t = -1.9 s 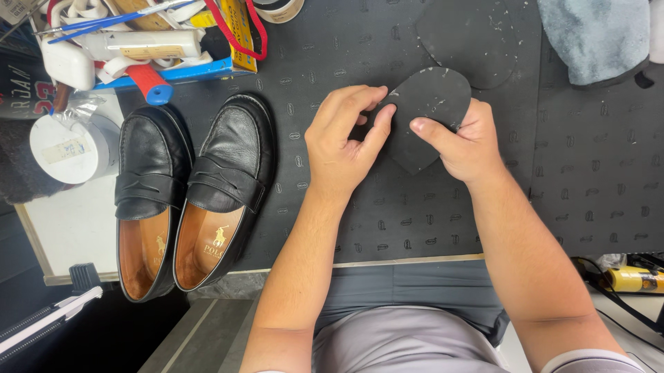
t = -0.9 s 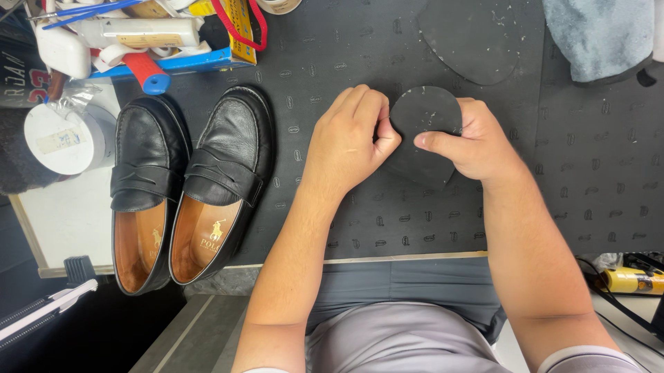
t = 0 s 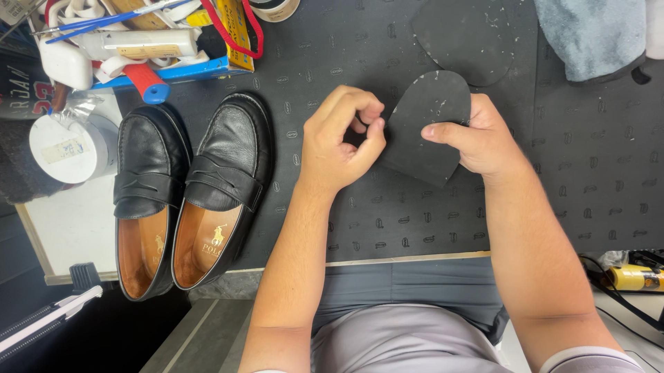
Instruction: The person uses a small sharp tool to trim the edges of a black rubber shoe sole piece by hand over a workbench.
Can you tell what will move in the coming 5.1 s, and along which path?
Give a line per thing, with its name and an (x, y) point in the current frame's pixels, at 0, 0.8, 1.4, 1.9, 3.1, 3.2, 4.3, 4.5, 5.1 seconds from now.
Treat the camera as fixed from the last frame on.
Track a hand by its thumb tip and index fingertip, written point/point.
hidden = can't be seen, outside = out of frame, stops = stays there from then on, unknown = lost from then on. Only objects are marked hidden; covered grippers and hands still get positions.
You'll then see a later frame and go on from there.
black rubber sole piece: (424, 126) (423, 130) (436, 111) (428, 109) (426, 116) (425, 118) (383, 155) (380, 155) (377, 158)
small white-handled blade: hidden hidden hidden hidden hidden hidden (422, 106) (415, 109) (405, 112)
left hand: (378, 118)/(375, 110) (383, 121)/(379, 120) (396, 105)/(393, 98) (393, 94)/(392, 90) (386, 104)/(381, 108) (403, 108)/(395, 106) (393, 116)/(401, 106) (392, 119)/(399, 108) (390, 122)/(399, 112)
right hand: (428, 130)/(423, 117) (426, 136)/(419, 124) (440, 118)/(431, 102) (430, 103)/(435, 73) (426, 118)/(428, 93) (426, 119)/(427, 96) (416, 111)/(414, 100) (415, 111)/(410, 102) (407, 114)/(401, 104)

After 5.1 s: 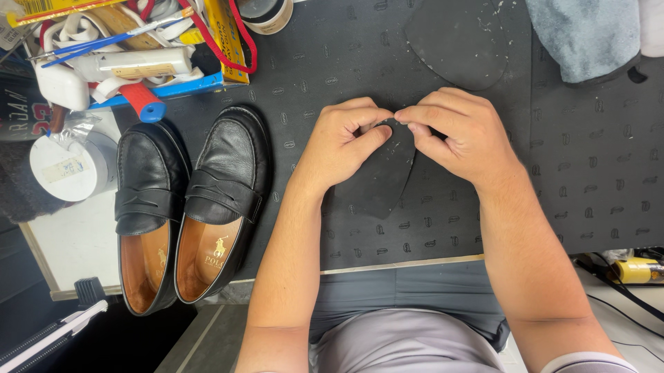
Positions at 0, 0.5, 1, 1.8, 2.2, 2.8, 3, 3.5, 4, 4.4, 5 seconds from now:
black rubber sole piece: (378, 168) (379, 169) (390, 154) (394, 153) (394, 153) (397, 157) (396, 157) (399, 149) (399, 150) (398, 151) (399, 157)
small white-handled blade: (405, 121) (403, 120) (416, 102) (431, 109) (430, 109) (431, 112) (431, 114) (436, 111) (430, 107) (429, 108) (432, 114)
left hand: (390, 131)/(399, 121) (392, 132)/(399, 122) (392, 120)/(399, 105) (395, 114)/(401, 103) (397, 115)/(403, 102) (403, 120)/(409, 107) (403, 120)/(408, 109) (397, 112)/(403, 104) (398, 113)/(401, 104) (399, 114)/(403, 104) (404, 120)/(408, 112)
right hand: (407, 123)/(400, 114) (403, 120)/(398, 112) (426, 99)/(416, 93) (419, 100)/(416, 96) (415, 100)/(413, 96) (407, 108)/(420, 106) (408, 109)/(421, 108) (415, 107)/(425, 105) (414, 99)/(418, 97) (411, 102)/(416, 102) (414, 110)/(425, 108)

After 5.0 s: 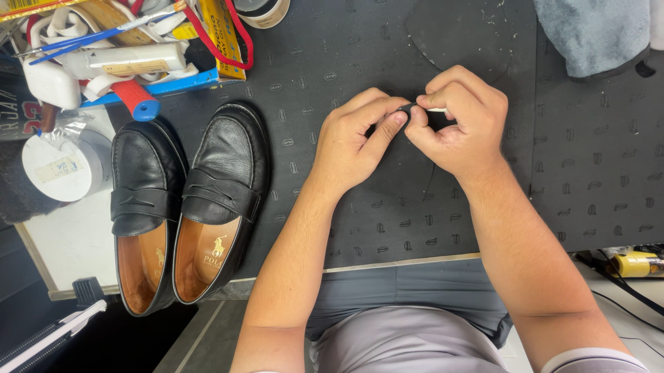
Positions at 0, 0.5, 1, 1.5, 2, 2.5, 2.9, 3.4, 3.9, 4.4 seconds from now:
black rubber sole piece: (400, 153) (401, 152) (394, 112) (397, 118) (397, 122) (397, 123) (399, 126) stops
small white-handled blade: (434, 109) (432, 105) (431, 102) (428, 96) (414, 95) (413, 96) (416, 98) (413, 101) (415, 101) (421, 101)
left hand: (405, 116)/(409, 108) (405, 114)/(409, 106) (374, 89)/(378, 84) (390, 97)/(395, 96) (394, 100)/(399, 95) (394, 100)/(399, 95) (395, 102)/(400, 95) (396, 103)/(401, 97) stops
right hand: (416, 105)/(427, 104) (415, 110)/(430, 113) (419, 101)/(420, 97) (417, 89)/(418, 87) (414, 92)/(418, 92) (413, 89)/(419, 91) (423, 96)/(422, 98) (416, 99)/(422, 103) stops

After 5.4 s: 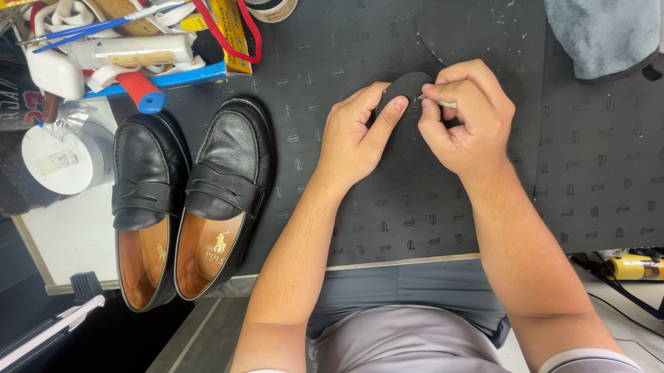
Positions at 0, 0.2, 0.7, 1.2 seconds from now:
small white-handled blade: (439, 102) (440, 101) (410, 109) (408, 107)
left hand: (404, 100)/(407, 96) (403, 99)/(404, 99) (393, 91)/(390, 115) (391, 89)/(382, 120)
right hand: (429, 95)/(432, 95) (429, 96)/(434, 96) (421, 110)/(413, 107) (421, 109)/(414, 104)

